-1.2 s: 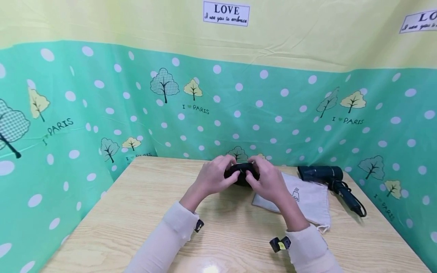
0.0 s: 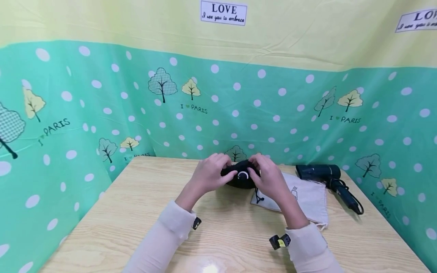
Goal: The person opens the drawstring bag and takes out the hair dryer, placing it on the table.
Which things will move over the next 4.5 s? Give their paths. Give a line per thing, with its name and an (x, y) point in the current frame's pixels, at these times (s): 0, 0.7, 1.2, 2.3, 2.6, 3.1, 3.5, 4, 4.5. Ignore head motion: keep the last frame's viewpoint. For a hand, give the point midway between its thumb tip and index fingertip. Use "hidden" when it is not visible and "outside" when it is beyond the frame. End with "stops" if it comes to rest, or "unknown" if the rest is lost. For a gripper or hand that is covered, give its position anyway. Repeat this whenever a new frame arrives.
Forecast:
left hand: (230, 170) (223, 172) (220, 173) (219, 174) (216, 172) (212, 171) (210, 170) (211, 173) (213, 183)
right hand: (247, 167) (248, 169) (251, 170) (253, 173) (254, 173) (257, 174) (257, 177) (256, 175) (254, 182)

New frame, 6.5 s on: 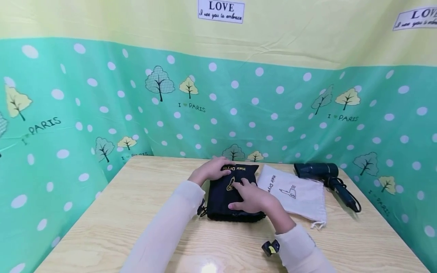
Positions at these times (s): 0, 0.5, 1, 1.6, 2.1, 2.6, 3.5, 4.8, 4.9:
black drawstring bag: (233, 193) (229, 192) (227, 191) (227, 191) (228, 190) (226, 189) (225, 189) stops
left hand: (231, 169) (223, 169) (213, 170) (211, 170) (211, 169) (212, 169) (212, 169) (192, 178) (192, 178)
right hand: (229, 196) (227, 197) (228, 194) (238, 190) (253, 208) (245, 197) (240, 193) (240, 188) (240, 187)

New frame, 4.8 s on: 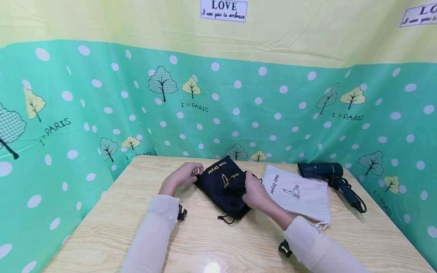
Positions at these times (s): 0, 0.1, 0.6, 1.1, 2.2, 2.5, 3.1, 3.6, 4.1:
left hand: (195, 178) (195, 177) (191, 174) (190, 179) (192, 184) (191, 183) (188, 181) (192, 184) (191, 187)

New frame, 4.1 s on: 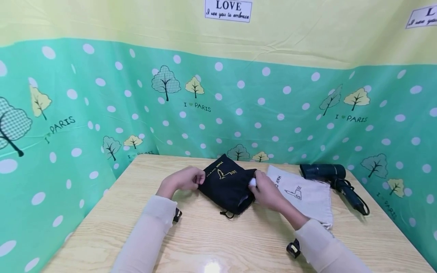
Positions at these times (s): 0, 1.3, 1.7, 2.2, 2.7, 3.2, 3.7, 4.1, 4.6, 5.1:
black drawstring bag: (227, 184) (223, 185) (223, 186) (224, 188) (224, 188) (224, 188) (219, 187) (215, 186) (217, 187) (219, 186)
left hand: (193, 186) (205, 177) (219, 172) (226, 164) (227, 166) (222, 165) (215, 165) (206, 164) (219, 166) (223, 168)

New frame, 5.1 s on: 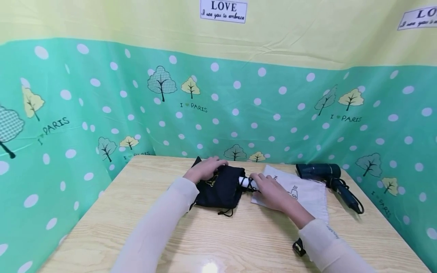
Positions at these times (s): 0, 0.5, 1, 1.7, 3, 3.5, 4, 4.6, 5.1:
black drawstring bag: (216, 187) (213, 187) (207, 190) (204, 192) (203, 188) (202, 187) (196, 184) stops
left hand: (220, 168) (212, 168) (203, 172) (210, 171) (218, 203) (213, 206) (199, 205) (207, 204) (201, 202)
right hand: (249, 185) (251, 187) (254, 187) (255, 187) (253, 186) (254, 187) (256, 188) (257, 187) (263, 185)

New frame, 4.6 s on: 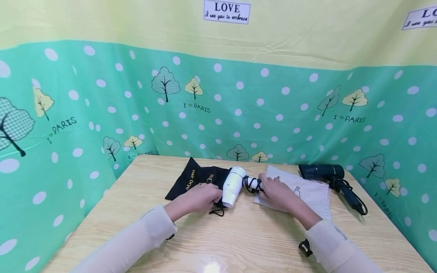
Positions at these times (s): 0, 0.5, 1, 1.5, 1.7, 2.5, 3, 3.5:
white hair dryer: (240, 183) (244, 181) (247, 165) (244, 158) (242, 159) (238, 162) stops
left hand: (209, 203) (204, 201) (204, 203) (204, 208) (203, 212) (203, 215) stops
right hand: (259, 187) (265, 185) (268, 175) (261, 168) (257, 169) (250, 172) stops

